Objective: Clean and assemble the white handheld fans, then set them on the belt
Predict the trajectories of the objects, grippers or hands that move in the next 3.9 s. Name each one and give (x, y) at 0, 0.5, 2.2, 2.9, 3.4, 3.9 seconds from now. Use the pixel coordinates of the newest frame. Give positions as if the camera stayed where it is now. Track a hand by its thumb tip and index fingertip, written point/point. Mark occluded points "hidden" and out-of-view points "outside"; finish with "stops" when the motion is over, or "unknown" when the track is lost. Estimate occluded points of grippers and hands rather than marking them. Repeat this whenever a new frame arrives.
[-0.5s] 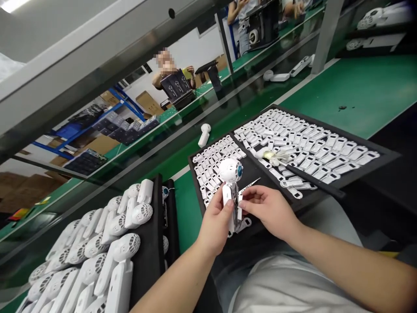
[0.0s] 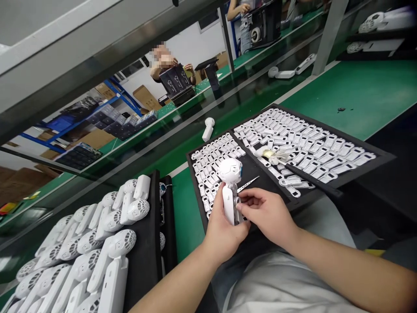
white handheld fan: (230, 190) (231, 190) (205, 187) (199, 152) (195, 130) (195, 130)
cloth-wrapped mallet: (288, 165) (288, 165) hidden (281, 169) (272, 175) (272, 175)
small white cover plate: (237, 207) (237, 207) (219, 195) (195, 173) (181, 160) (181, 160)
small white cover plate: (242, 225) (242, 225) (242, 225) (242, 225) (242, 223) (247, 210)
left hand: (253, 220)/(226, 183) (247, 218)/(223, 183) (213, 209)/(210, 187) unknown

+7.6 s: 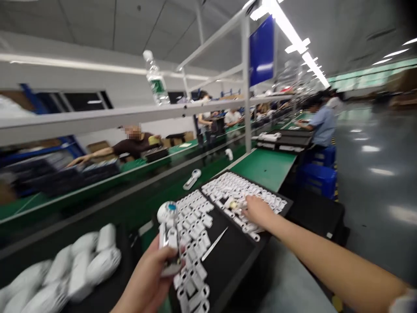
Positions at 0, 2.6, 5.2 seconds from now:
cloth-wrapped mallet: (241, 208) (215, 228) (213, 270)
small white cover plate: (172, 239) (167, 248) (164, 247)
left hand: (176, 247)/(172, 233) (178, 258)/(176, 240) (152, 231)/(165, 230)
right hand: (238, 212)/(241, 206) (211, 236)/(218, 245) (214, 272)/(217, 283)

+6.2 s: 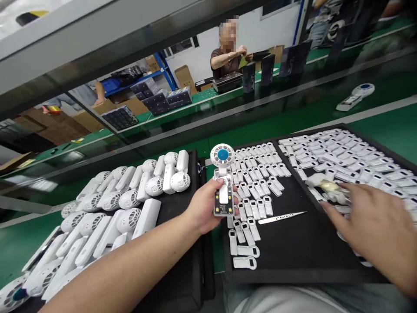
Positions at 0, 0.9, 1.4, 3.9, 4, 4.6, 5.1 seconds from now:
white handheld fan: (223, 179) (236, 130) stops
white handheld fan: (181, 171) (176, 163) (178, 171) (274, 183) (271, 179) (284, 193) (273, 207)
cloth-wrapped mallet: (339, 194) (349, 198) (349, 198) hidden hidden (351, 187) (362, 193)
metal tweezers: (281, 217) (281, 217) (281, 217) (281, 217) (281, 217) (281, 217) (299, 200)
small white cover plate: (268, 206) (279, 205) (291, 214) (282, 198) (280, 197) (291, 212) (275, 223)
left hand: (225, 181)/(228, 182) (177, 170)/(164, 148) (189, 184)/(176, 164) (259, 196)/(258, 192) (260, 196)/(257, 193) (297, 238)/(271, 204) (276, 219)/(265, 215)
right hand: (324, 204)/(329, 190) (284, 204)/(274, 206) (288, 215)/(280, 208) unknown

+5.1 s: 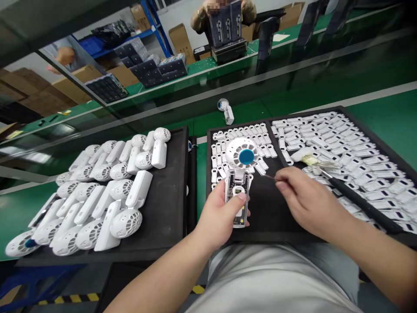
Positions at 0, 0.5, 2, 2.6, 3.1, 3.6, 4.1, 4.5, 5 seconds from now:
white handheld fan: (239, 181) (283, 188) (226, 145) (241, 95) stops
white handheld fan: (160, 148) (160, 148) (160, 148) (159, 142) (171, 144) (178, 133) (240, 151) (247, 152) (250, 157)
metal tweezers: (274, 178) (286, 210) (268, 202) stops
small white cover plate: (238, 195) (264, 200) (218, 152) hidden hidden hidden hidden hidden hidden
small white cover plate: hidden hidden hidden (253, 184) (251, 188) (253, 180) (253, 181) (254, 180) (251, 174)
left hand: (249, 193)/(242, 190) (267, 211)/(265, 206) (226, 162)/(221, 152) (169, 155)/(153, 147) (179, 151)/(171, 144) (187, 144)/(181, 137) (243, 176)/(240, 146) (257, 184)/(243, 152) (255, 189)/(240, 153)
right hand: (278, 184)/(273, 185) (323, 216)/(316, 227) (271, 194)/(268, 194) (266, 178)/(258, 175) (263, 193)/(250, 194) (264, 187)/(258, 190) (257, 186)/(251, 179) (254, 174)/(253, 168) (251, 175)/(255, 168)

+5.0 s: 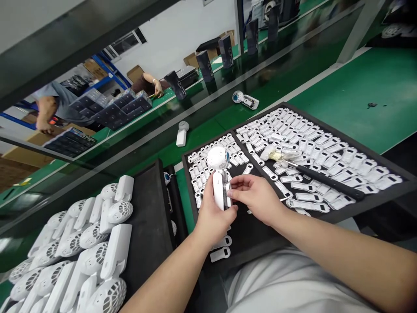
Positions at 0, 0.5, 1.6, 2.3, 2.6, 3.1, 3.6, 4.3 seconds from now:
white handheld fan: (220, 177) (222, 178) (177, 187) (169, 198) (184, 201) (196, 204) (202, 186) (166, 155)
cloth-wrapped mallet: (296, 166) (296, 166) (233, 214) (243, 218) (267, 187) (297, 171) (295, 169) (294, 168)
small white cover plate: (228, 191) (229, 192) hidden (199, 202) (202, 198) (208, 209) (208, 191) hidden
left hand: (236, 205)/(215, 173) (233, 207)/(215, 174) (212, 204)/(199, 180) (206, 226)/(194, 193) (209, 223)/(202, 192) (207, 201)/(217, 192) (213, 197)/(213, 187) (152, 173)/(135, 161)
right hand: (225, 195)/(230, 184) (226, 192)/(226, 186) (238, 225)/(245, 238) (265, 225)/(261, 234) (266, 203)/(274, 212) (299, 180)/(311, 186) (299, 178)/(303, 172) (260, 181)/(252, 181)

